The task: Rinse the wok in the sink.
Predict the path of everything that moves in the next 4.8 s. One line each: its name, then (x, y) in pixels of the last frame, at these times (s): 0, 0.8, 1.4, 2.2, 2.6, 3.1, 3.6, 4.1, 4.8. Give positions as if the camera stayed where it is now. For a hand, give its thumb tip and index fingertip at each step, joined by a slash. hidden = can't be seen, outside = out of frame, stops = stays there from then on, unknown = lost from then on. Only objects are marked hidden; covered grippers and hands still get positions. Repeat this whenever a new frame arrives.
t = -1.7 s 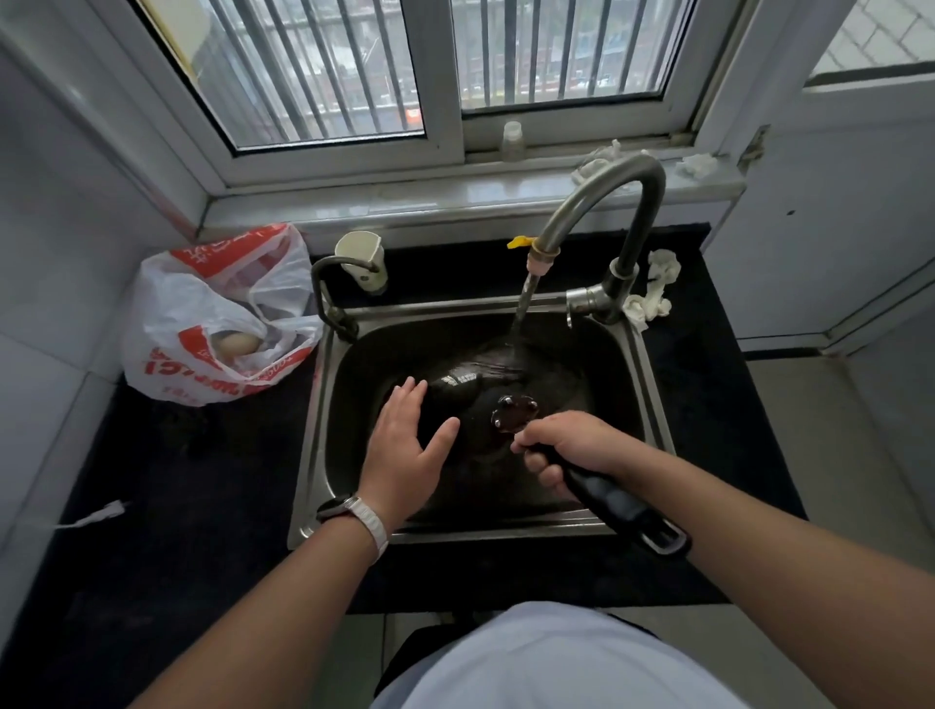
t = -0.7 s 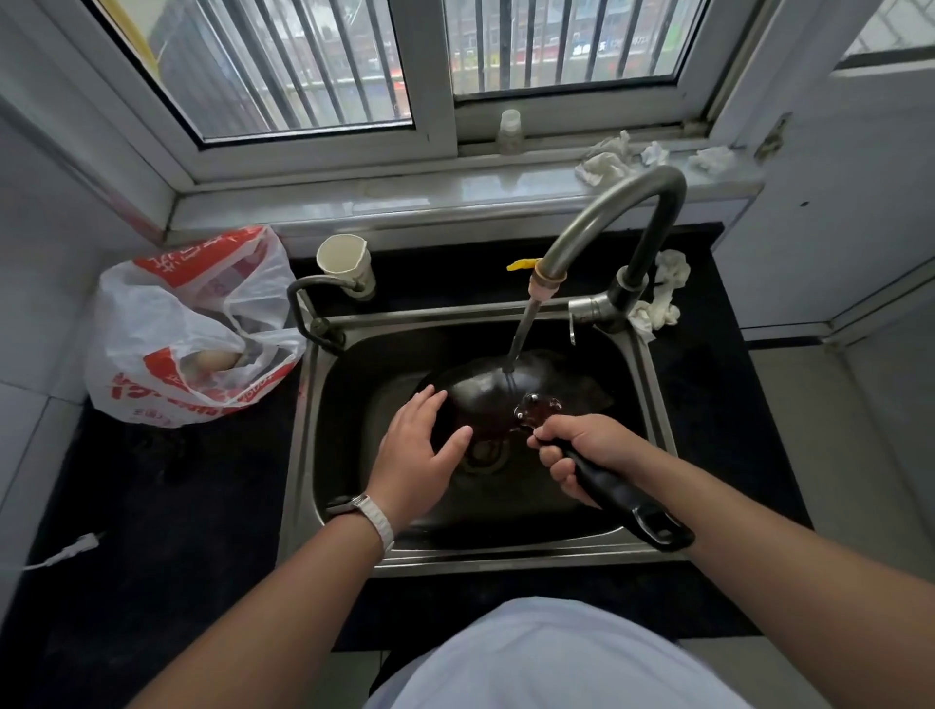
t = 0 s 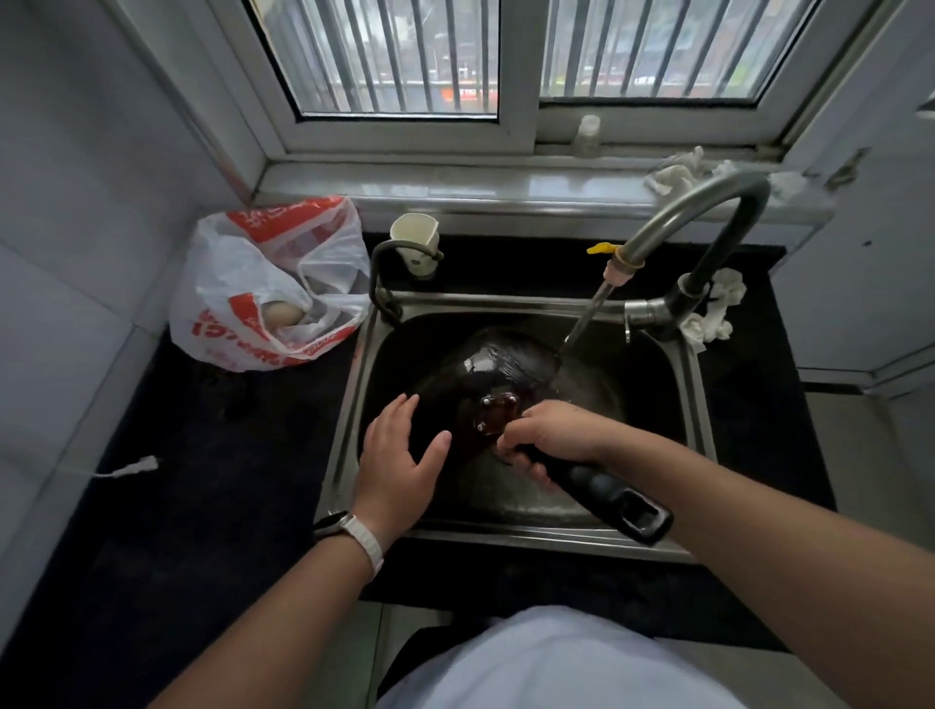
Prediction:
black wok with long handle: (470, 398) (497, 393) (553, 426) (582, 431) (588, 445) (587, 449) (587, 447) (573, 442) (487, 392)
left hand: (445, 431)/(414, 394) (480, 428)/(430, 378) (524, 403)/(474, 371) (625, 407)/(607, 383) (671, 356)/(634, 334) (665, 382)/(649, 338) (700, 386)/(662, 337) (516, 410)/(508, 376) (456, 395)/(431, 346)
right hand: (500, 448)/(508, 455) (612, 471)/(603, 463) (680, 492)/(654, 483) (665, 519)/(687, 523) (662, 521)/(682, 524) (667, 530)/(688, 533) (667, 534)/(688, 535) (649, 544)/(658, 542) (544, 514)/(554, 535)

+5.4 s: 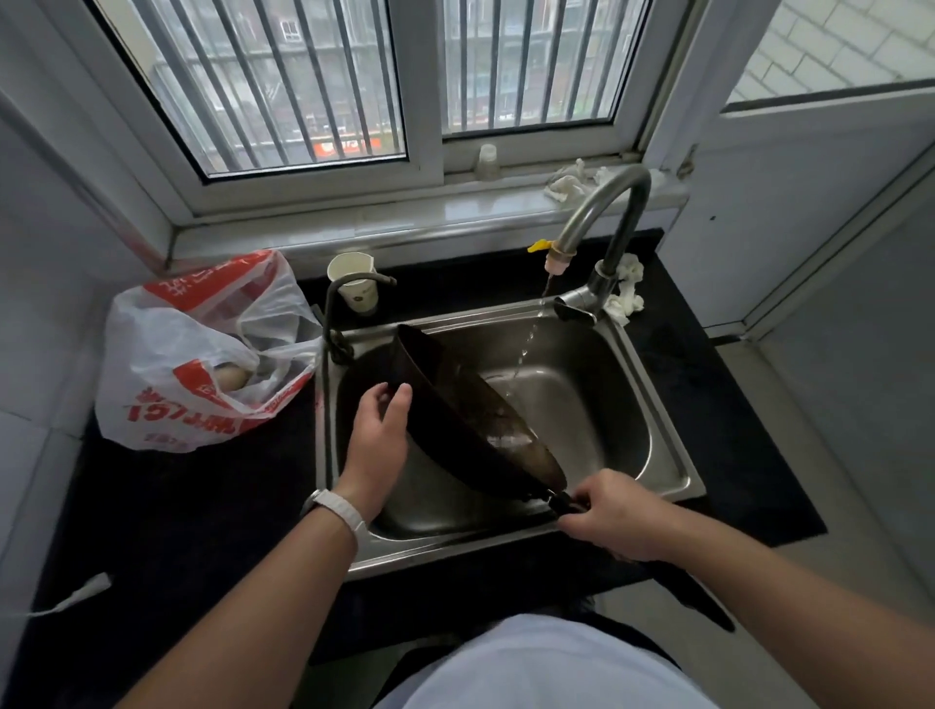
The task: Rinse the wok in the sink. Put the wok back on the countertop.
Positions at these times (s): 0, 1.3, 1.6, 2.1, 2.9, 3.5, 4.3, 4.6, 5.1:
black wok with long handle: (470, 417) (505, 482) (487, 507) outside hidden hidden hidden hidden hidden
left hand: (404, 387)/(392, 383) (444, 580)/(384, 542) (418, 655)/(326, 644) outside unknown
right hand: (561, 520)/(578, 536) (613, 515)/(634, 528) (614, 514)/(626, 516) (563, 662)/(531, 646) unknown

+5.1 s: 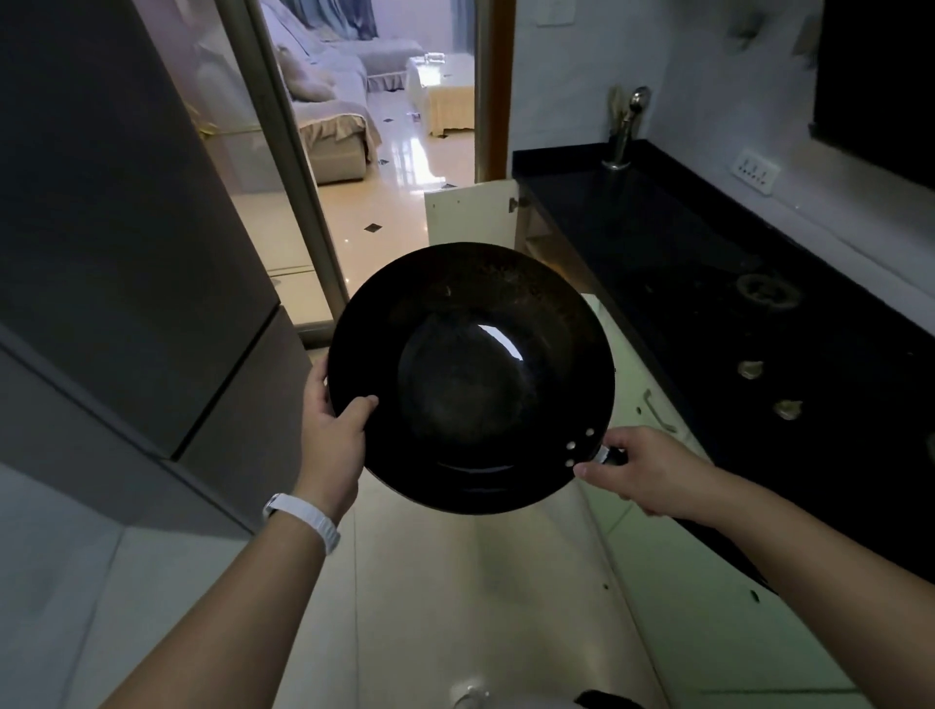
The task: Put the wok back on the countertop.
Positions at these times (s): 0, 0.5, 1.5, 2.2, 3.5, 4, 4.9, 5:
black wok with long handle: (469, 377) (414, 314) (452, 194) (443, 155) (580, 158) (626, 167) (651, 190) (652, 189)
left hand: (373, 398)/(344, 349) (336, 324)/(310, 285) (403, 180)/(394, 159) (405, 141)/(408, 124) (562, 144)/(575, 135) (612, 152)/(626, 145) (627, 170)/(637, 164) (626, 168)/(638, 162)
right hand: (575, 465)/(584, 470) (493, 369)/(497, 373) (490, 227)/(494, 234) (449, 176)/(452, 181) (554, 167)/(561, 171) (595, 186)/(601, 188) (632, 203)/(642, 218) (634, 206)/(644, 219)

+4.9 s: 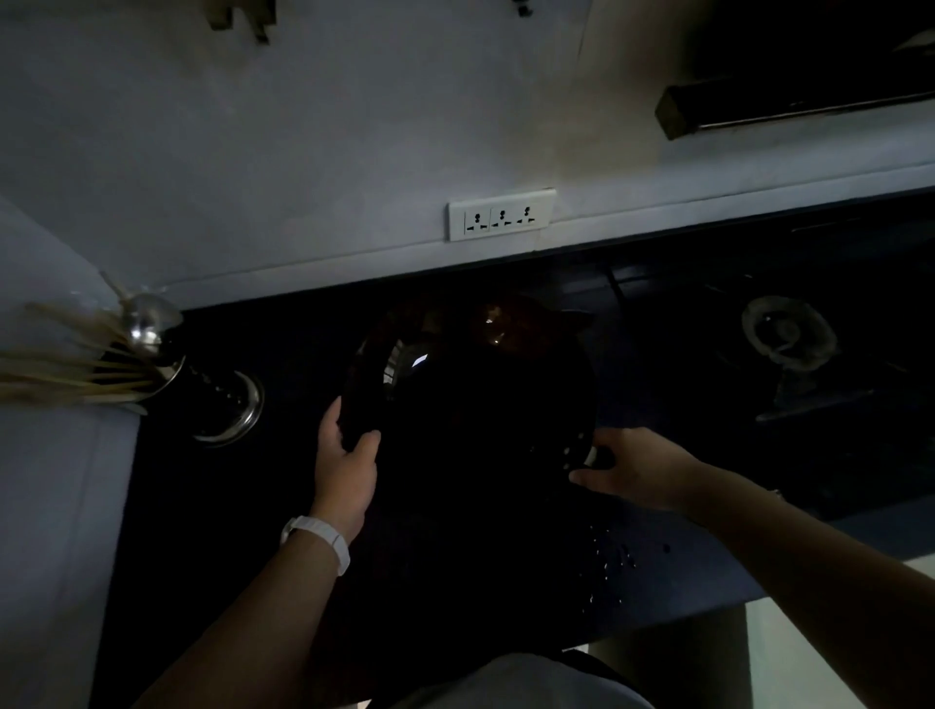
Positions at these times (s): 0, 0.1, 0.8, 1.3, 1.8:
black wok with long handle: (470, 402) (470, 399) (478, 402) (473, 404) (449, 450)
left hand: (375, 431)/(343, 396) (369, 431)/(345, 394) (386, 459)/(354, 423) (370, 464)/(348, 427) (405, 521)/(410, 456)
right hand: (570, 476)/(581, 455) (578, 475)/(589, 453) (610, 426)/(621, 410) (600, 439)/(612, 400) (530, 553)/(552, 469)

